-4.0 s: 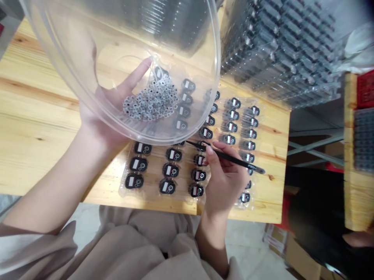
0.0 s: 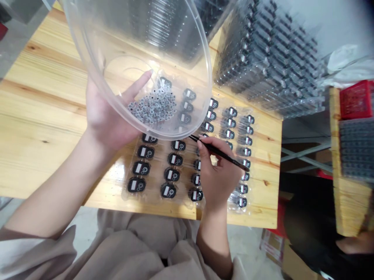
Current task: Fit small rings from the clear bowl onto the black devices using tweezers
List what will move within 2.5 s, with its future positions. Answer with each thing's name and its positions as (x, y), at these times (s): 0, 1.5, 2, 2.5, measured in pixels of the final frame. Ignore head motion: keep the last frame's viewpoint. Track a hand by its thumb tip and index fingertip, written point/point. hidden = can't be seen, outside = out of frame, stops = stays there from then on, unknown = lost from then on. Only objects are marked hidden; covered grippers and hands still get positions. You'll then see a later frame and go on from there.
clear plastic bowl of small rings: (142, 66) hidden hidden (133, 54)
black tweezers: (219, 153) (248, 173) (225, 160) (297, 171)
right hand: (201, 145)/(200, 141) (214, 153)/(220, 151) (195, 146)/(196, 141) (252, 149)/(272, 147)

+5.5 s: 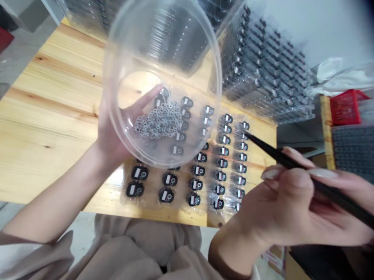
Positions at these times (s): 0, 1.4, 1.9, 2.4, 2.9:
clear plastic bowl of small rings: hidden (132, 65) (133, 64) (133, 65) (122, 68)
black tweezers: hidden (213, 144) (213, 144) (212, 143) (224, 148)

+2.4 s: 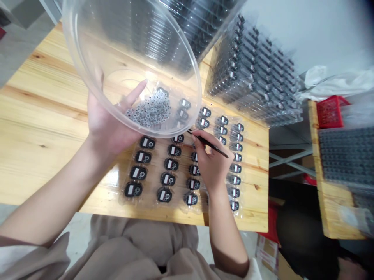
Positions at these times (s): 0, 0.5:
clear plastic bowl of small rings: (133, 66) (123, 69)
black tweezers: (209, 144) (220, 149)
left hand: (93, 69)/(149, 85) (84, 64)/(137, 78)
right hand: (196, 137)/(192, 133) (205, 143)/(204, 136)

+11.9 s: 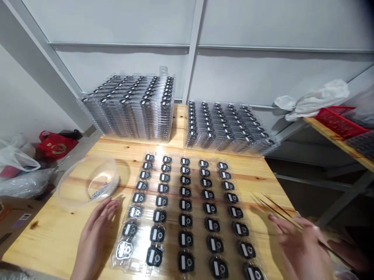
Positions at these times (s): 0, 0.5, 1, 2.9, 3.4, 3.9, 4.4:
black tweezers: (298, 226) (257, 211) (258, 212) (266, 51) (191, 37) (181, 66) (180, 75)
clear tray of black devices: (186, 206) (185, 206) (185, 206) (144, 102) (122, 67) (127, 82) (130, 89)
left hand: (107, 207)/(110, 201) (128, 195)/(131, 184) (128, 192)/(131, 181) unknown
right hand: (306, 226)/(294, 223) (251, 212)/(243, 210) (253, 211)/(243, 208) (241, 34)/(236, 61) (178, 28)/(180, 39) (172, 60)/(172, 62) (170, 70)/(171, 70)

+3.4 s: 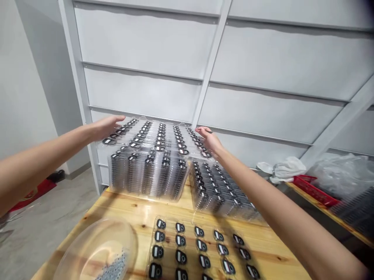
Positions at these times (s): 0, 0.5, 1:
black tweezers: (206, 131) (194, 139) (192, 144)
clear tray of black devices: (158, 138) (153, 144) (153, 148)
left hand: (128, 123)/(127, 124) (129, 129)/(130, 131) (131, 133)/(131, 135)
right hand: (199, 126)/(198, 129) (188, 135)/(187, 135) (185, 140)/(185, 139)

